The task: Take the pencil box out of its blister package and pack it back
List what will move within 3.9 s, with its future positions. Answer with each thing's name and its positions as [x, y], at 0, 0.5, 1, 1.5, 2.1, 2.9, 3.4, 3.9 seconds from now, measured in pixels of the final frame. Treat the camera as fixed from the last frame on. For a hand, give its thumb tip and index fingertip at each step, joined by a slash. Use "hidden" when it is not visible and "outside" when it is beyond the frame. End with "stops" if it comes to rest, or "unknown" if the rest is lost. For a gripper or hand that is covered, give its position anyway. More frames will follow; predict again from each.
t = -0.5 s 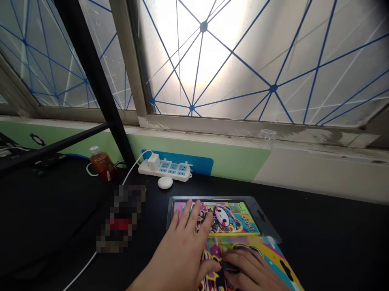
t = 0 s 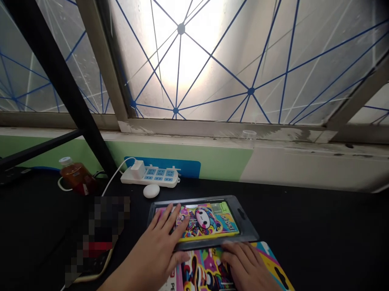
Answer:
colorful cartoon pencil box: [196, 221] [188, 222] [193, 250] [190, 252] [186, 247] [185, 247] [195, 254] [188, 249]
printed cardboard backing card: [226, 271] [261, 277] [295, 284] [307, 287] [311, 267] [293, 264] [306, 264] [328, 281]
clear plastic blister tray: [202, 223] [194, 219] [206, 246] [202, 254] [198, 250] [198, 250] [209, 256] [204, 251]
left hand: [185, 249]/[191, 217] [177, 241]/[182, 223] [184, 246]/[178, 244] [180, 246]/[183, 230] [179, 244]/[184, 226] [180, 244]/[185, 227] [186, 252]/[191, 233] [180, 248]/[186, 228]
right hand: [220, 287]/[219, 257] [240, 256]/[254, 262] [270, 234]/[291, 254] [277, 235]/[301, 254] [278, 222]/[289, 236] [268, 221]/[275, 232] [272, 223]/[280, 236] [285, 233]/[295, 247]

